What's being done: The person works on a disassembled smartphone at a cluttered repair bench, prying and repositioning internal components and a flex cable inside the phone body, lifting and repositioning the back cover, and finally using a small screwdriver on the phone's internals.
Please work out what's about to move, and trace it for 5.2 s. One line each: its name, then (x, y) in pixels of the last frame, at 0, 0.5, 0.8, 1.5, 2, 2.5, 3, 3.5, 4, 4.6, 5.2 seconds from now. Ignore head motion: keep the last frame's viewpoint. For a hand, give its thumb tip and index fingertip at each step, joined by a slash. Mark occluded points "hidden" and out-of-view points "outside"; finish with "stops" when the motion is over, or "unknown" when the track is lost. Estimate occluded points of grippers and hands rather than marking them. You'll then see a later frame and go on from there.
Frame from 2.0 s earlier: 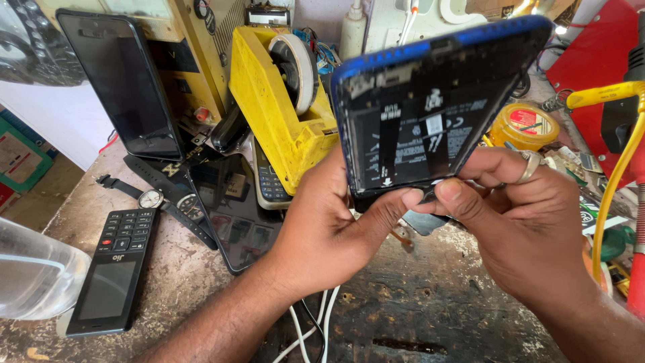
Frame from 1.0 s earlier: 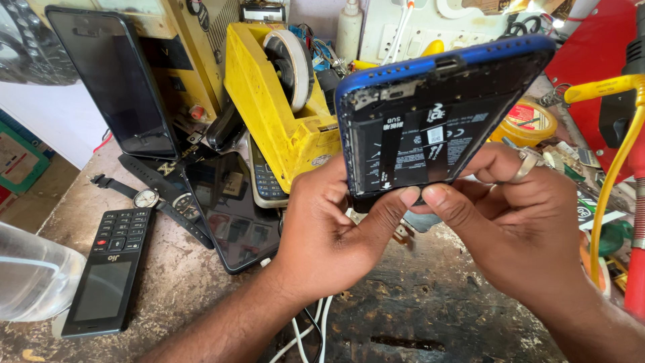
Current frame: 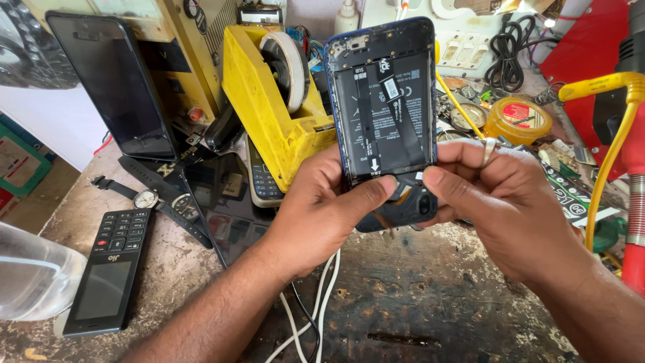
blue smartphone with exposed battery: (387, 126) (387, 124) (376, 117) (446, 157) (418, 126) (403, 114) (402, 115) (403, 120) (390, 119) (398, 121) (389, 123)
left hand: (389, 185)/(399, 164) (380, 177)/(394, 162) (391, 185)/(389, 166) (401, 202)/(396, 180) (401, 195)/(400, 180) (406, 192)/(403, 164) (403, 195)/(407, 170) (402, 195)/(407, 171) (396, 187)/(401, 162) (401, 193)/(406, 169) (395, 193)/(399, 172)
right hand: (436, 179)/(421, 166) (432, 175)/(424, 161) (431, 189)/(413, 152) (439, 196)/(436, 175) (432, 195)/(429, 173) (435, 190)/(424, 153) (428, 194)/(426, 173) (423, 192)/(420, 176) (419, 192)/(413, 166) (422, 189)/(417, 171) (419, 188)/(407, 170)

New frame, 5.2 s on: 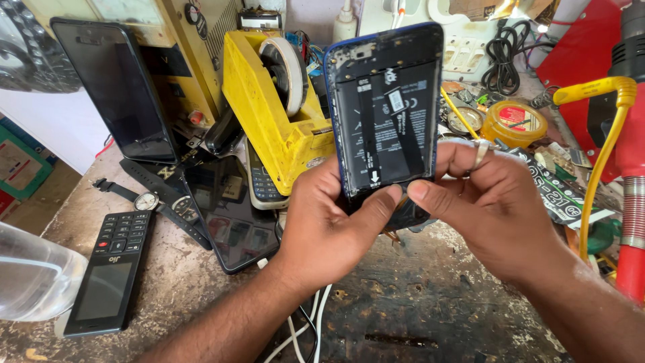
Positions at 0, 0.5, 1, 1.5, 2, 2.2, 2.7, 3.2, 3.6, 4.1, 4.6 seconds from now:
blue smartphone with exposed battery: (387, 126) (376, 124) (373, 130) (388, 132) (427, 111) (416, 129) (415, 225) (411, 289) (411, 279) (422, 278) (428, 284)
small green screwdriver: hidden hidden hidden hidden hidden (506, 219) (506, 219) (506, 219) (506, 219) (513, 213) (509, 201)
left hand: (394, 195)/(397, 174) (392, 186)/(395, 167) (385, 185)/(385, 169) (359, 159)/(386, 156) (408, 191)/(386, 127) (386, 186)/(361, 128) (382, 227)/(384, 190) (356, 218)/(365, 208) (356, 321)/(383, 228) (358, 298)/(392, 221) (395, 311)/(403, 271)
right hand: (417, 190)/(405, 173) (419, 191)/(400, 164) (430, 175)/(406, 162) (427, 180)/(416, 157) (429, 174)/(422, 151) (442, 157)/(452, 132) (431, 279)/(427, 182) (437, 356)/(416, 237) (424, 343)/(423, 241) (536, 246)/(521, 239) (504, 209)/(543, 163)

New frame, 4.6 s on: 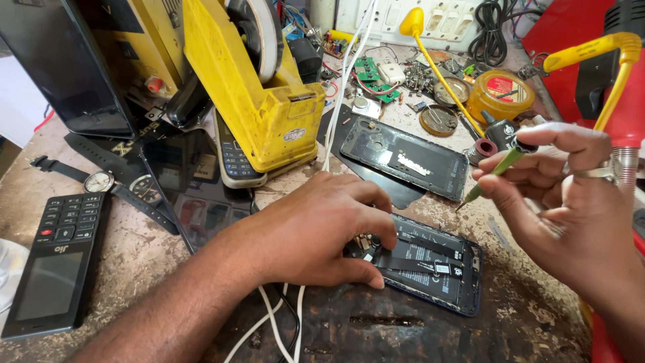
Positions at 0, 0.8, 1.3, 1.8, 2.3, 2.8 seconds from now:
blue smartphone with exposed battery: (411, 262) (406, 258) (406, 256) (414, 249) (421, 253) (421, 253)
small green screwdriver: (493, 175) (457, 119) (432, 117) (445, 115) (462, 117) (469, 119)
left hand: (377, 290)/(386, 249) (366, 238)/(382, 221) (356, 220)/(383, 205) (370, 278)/(395, 191) (411, 213)/(395, 184) (410, 201)/(400, 194)
right hand: (487, 184)/(528, 136) (446, 142)/(488, 79) (421, 142)/(455, 80) (436, 131)/(480, 69) (442, 147)/(516, 50) (448, 147)/(509, 53)

